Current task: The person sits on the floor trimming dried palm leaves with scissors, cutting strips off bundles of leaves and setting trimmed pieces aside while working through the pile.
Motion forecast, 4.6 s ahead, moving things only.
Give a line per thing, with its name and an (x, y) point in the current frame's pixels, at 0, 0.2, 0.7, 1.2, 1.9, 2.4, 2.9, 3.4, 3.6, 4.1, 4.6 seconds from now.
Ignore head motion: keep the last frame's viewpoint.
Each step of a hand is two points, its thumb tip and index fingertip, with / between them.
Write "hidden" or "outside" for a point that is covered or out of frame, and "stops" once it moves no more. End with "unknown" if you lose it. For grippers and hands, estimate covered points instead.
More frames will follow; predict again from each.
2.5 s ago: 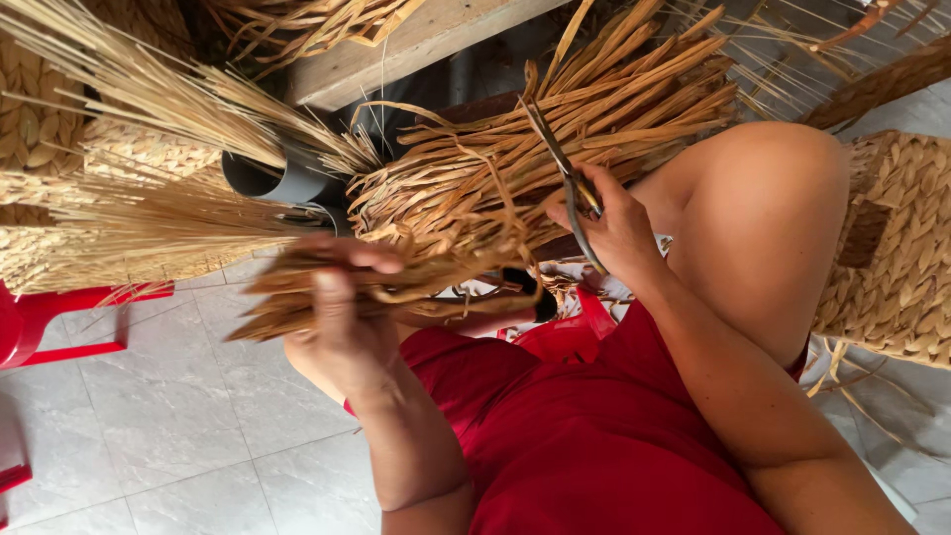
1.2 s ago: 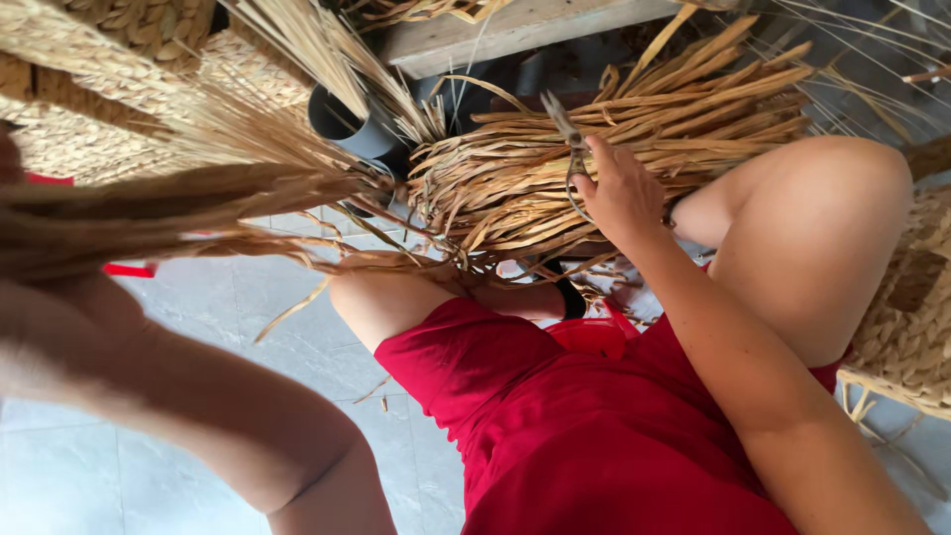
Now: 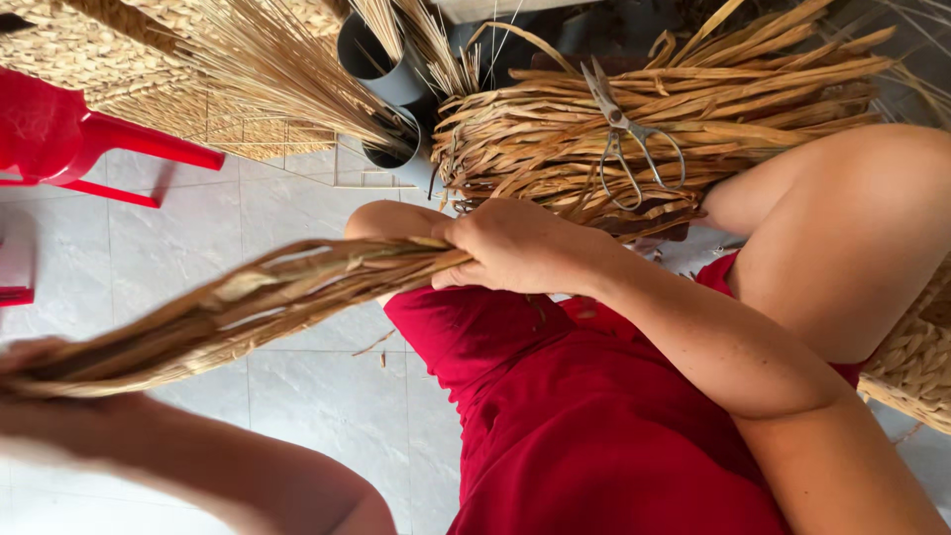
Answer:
metal scissors: (621, 126) (621, 126) (621, 126) (621, 126) (620, 128) (650, 163) (601, 268) (620, 262) (600, 268) (617, 288) (621, 280)
bundle of dried palm leaves: (253, 305) (363, 290) (402, 287) (489, 256) (430, 245) (436, 249) (467, 267) (488, 286) (492, 290) (497, 293) (491, 303)
left hand: (15, 359)/outside (204, 326)/(229, 309) (493, 326)/(427, 226) (494, 278)/(501, 266) (431, 250)/(453, 239) (447, 248)/(455, 229) (488, 266)/(470, 222) (516, 294)/(500, 244) (525, 301)/(509, 251) (531, 304)/(518, 254) (523, 304)/(529, 261)
right hand: (440, 286)/(453, 259) (463, 286)/(487, 263) (486, 268)/(502, 263) (613, 186)/(600, 167) (617, 172)/(634, 142) (646, 213)/(654, 159) (608, 321)/(605, 253) (631, 328)/(624, 251) (619, 334)/(609, 257) (649, 360)/(636, 278) (655, 346)/(641, 270)

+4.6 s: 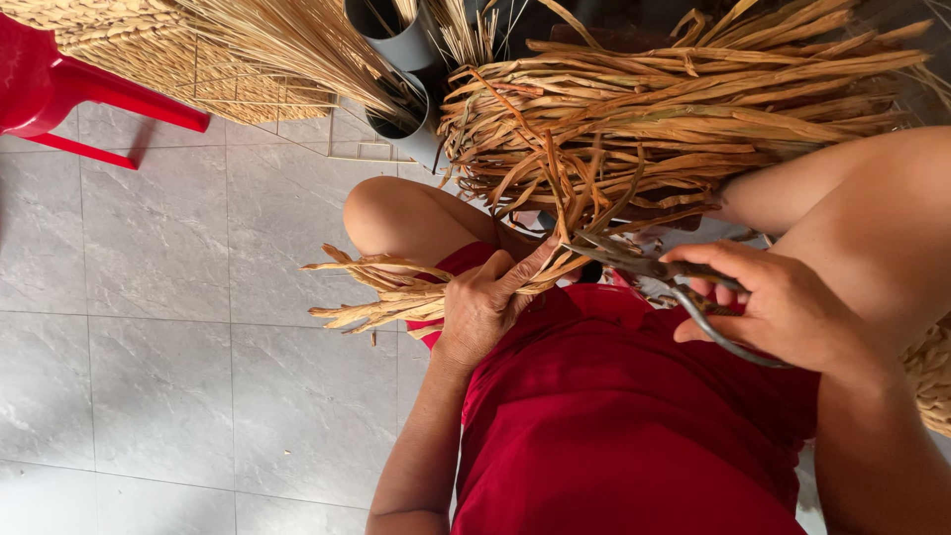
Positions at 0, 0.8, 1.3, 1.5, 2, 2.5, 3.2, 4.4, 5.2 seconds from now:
metal scissors: (646, 267) (683, 249) (678, 255) (660, 258) (711, 191) (644, 251) (562, 240) (627, 251) (561, 234)
bundle of dried palm leaves: (505, 285) (503, 289) (497, 295) (495, 298) (483, 276) (371, 236) (368, 240) (363, 238) (367, 250)
left hand: (538, 288)/(551, 243) (539, 298)/(559, 255) (536, 302)/(570, 265) (537, 311)/(574, 274) (500, 290)/(486, 247) (356, 260)/(384, 235) (351, 266)/(390, 240) (334, 264)/(374, 244) (328, 278)/(382, 263)
right hand: (677, 338)/(667, 258) (698, 295)/(677, 236) (705, 324)/(673, 250) (681, 318)/(642, 249) (747, 244)/(691, 215) (662, 308)/(622, 263) (573, 267)/(536, 239) (631, 287)/(598, 264) (558, 269)/(535, 241)

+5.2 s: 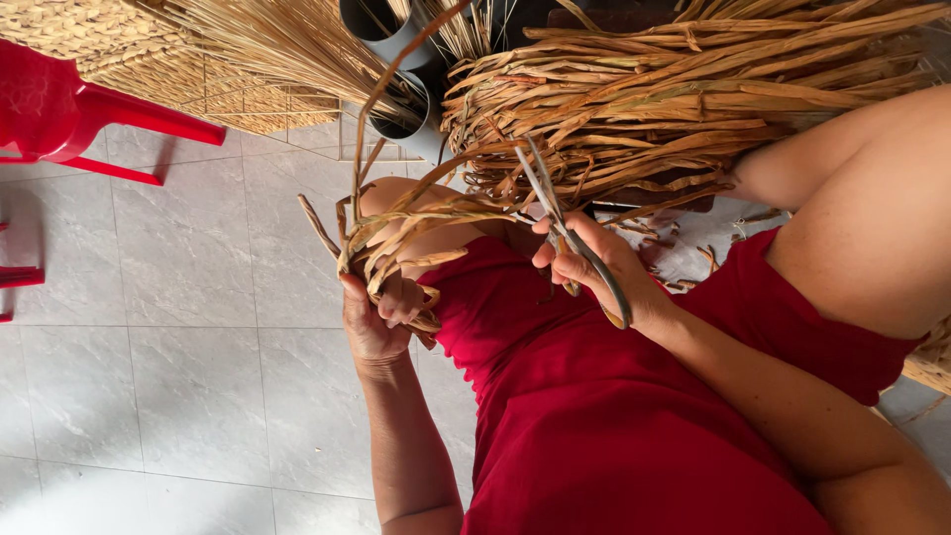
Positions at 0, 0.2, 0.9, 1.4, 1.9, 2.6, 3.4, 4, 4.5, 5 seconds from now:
metal scissors: (559, 223) (555, 221) (578, 242) (565, 231) (602, 243) (633, 282) (632, 211) (577, 294) (604, 211) (667, 191)
bundle of dried palm leaves: (371, 250) (384, 262) (374, 260) (384, 284) (383, 270) (367, 272) (390, 274) (361, 250) stops
left hand: (335, 280)/(387, 262) (351, 285)/(402, 273) (338, 282)/(387, 272) (356, 305)/(394, 269) (352, 289)/(402, 277) (331, 294)/(377, 275) (368, 299)/(399, 270) (326, 271)/(363, 261) (330, 276)/(369, 272) (327, 271)/(365, 264)
right hand: (560, 258)/(537, 231) (556, 253)/(536, 228) (577, 268)/(558, 255) (579, 261)/(546, 250) (599, 275)/(581, 253) (647, 329)/(627, 288) (632, 247)/(605, 215) (588, 322)/(560, 299) (582, 259)/(586, 193) (623, 232)/(657, 165)

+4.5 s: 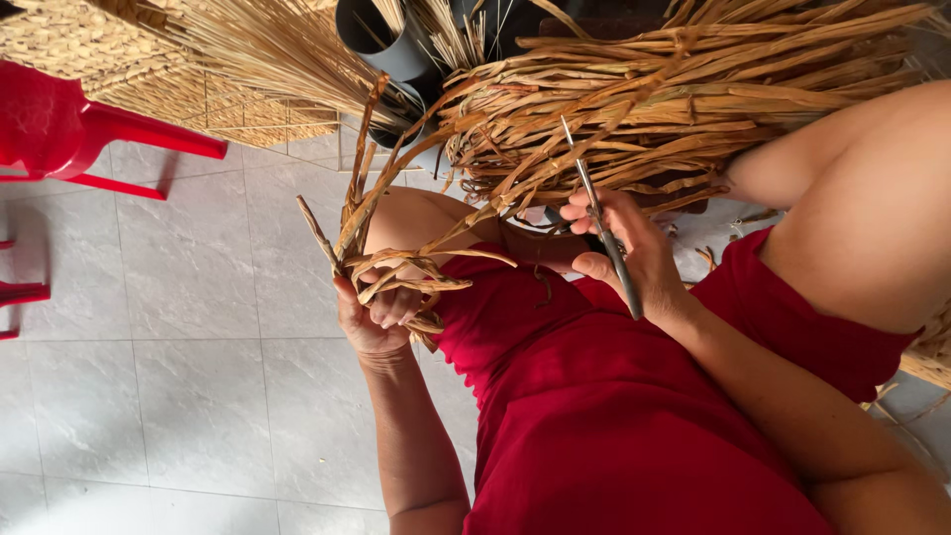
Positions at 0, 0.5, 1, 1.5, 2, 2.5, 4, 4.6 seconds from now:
metal scissors: (597, 215) (659, 195) (690, 255) (574, 262) (573, 253) (610, 130) (596, 129) (596, 129)
bundle of dried palm leaves: (364, 263) (364, 259) (370, 252) (405, 246) (420, 240) (368, 239) (551, 199) (652, 91)
left hand: (330, 286)/(369, 281) (327, 281)/(364, 273) (345, 268)/(385, 258) (387, 252)/(432, 235) (415, 246)/(456, 230) (357, 243)/(390, 216) (396, 290)/(411, 297) (646, 195)/(613, 42)
right hand: (577, 264)/(579, 199) (616, 236)/(647, 170) (656, 293)/(668, 248) (568, 315)/(573, 246) (567, 303)/(565, 252) (602, 169)/(624, 115) (588, 167)/(589, 162) (627, 148)/(631, 132)

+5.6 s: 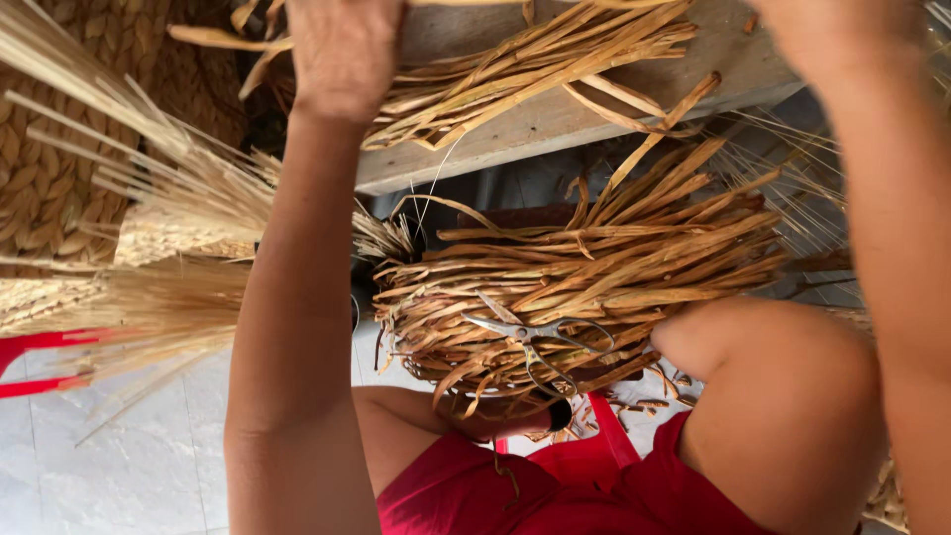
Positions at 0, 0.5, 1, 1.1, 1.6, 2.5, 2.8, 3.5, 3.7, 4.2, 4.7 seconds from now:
metal scissors: (525, 333) (525, 333) (525, 333) (525, 333) (525, 333) (525, 333) (525, 333) (520, 328) (518, 325) (517, 325) (536, 370)
bundle of dried palm leaves: (520, 12) (481, 72) (517, 65) (518, 64) (392, 131) stops
single dried palm leaf strip: (624, 95) (624, 95) (624, 95) (603, 83) (604, 100) (638, 69) hidden hidden hidden hidden hidden
left hand: (360, 2)/outside (389, 114)/(371, 41) (532, 110)/(509, 23) (530, 108)/(509, 24) (523, 94)/(508, 28) (527, 104)/(505, 32) (523, 153)/(508, 132) (522, 350)/(509, 342) (528, 340)/(515, 343) (527, 332)/(523, 343) (544, 378)/(541, 383)

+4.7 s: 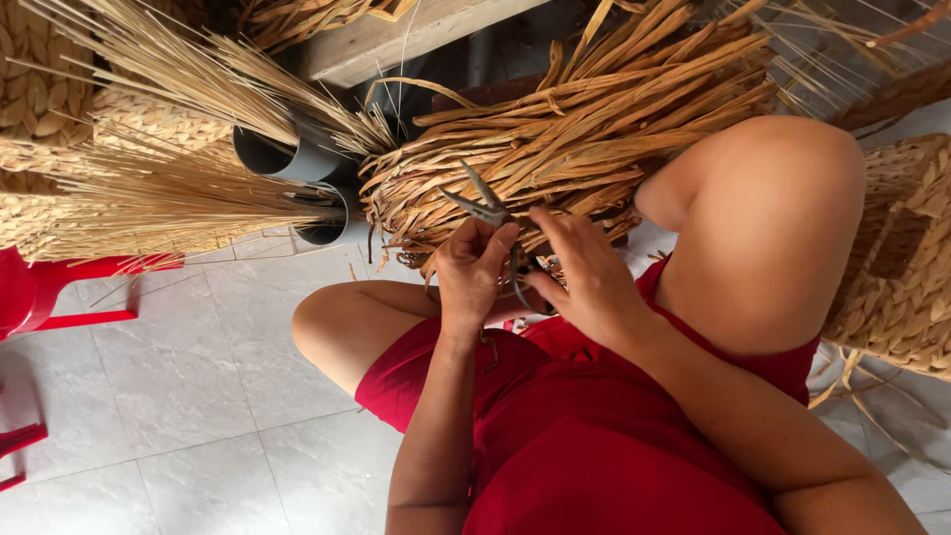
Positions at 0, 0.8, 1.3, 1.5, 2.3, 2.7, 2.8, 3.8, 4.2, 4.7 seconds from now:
metal scissors: (502, 221) (631, 180) (714, 151) (739, 136) (689, 190) (679, 198) (649, 213) (580, 243) (646, 254) (748, 206)
single dried palm leaf strip: hidden (591, 142) (576, 177) (586, 247) (603, 292) (597, 283) (596, 298) (592, 317) (572, 292) (520, 283)
left hand: (511, 229)/(510, 237) (596, 147)/(583, 143) (547, 226)/(547, 220) (560, 287)/(560, 278) (600, 281)/(599, 270) (595, 260)/(587, 243) (568, 250)/(569, 237) (566, 249)/(566, 245) (532, 233)/(543, 232) (549, 144)/(541, 142)
right hand: (533, 283)/(538, 213) (615, 211)/(632, 165) (669, 191)/(716, 126) (675, 185)/(730, 119) (635, 247)/(658, 179) (616, 250)/(646, 184) (599, 271)/(631, 183) (565, 305)/(590, 238) (605, 290)/(629, 239) (710, 239)/(703, 197)

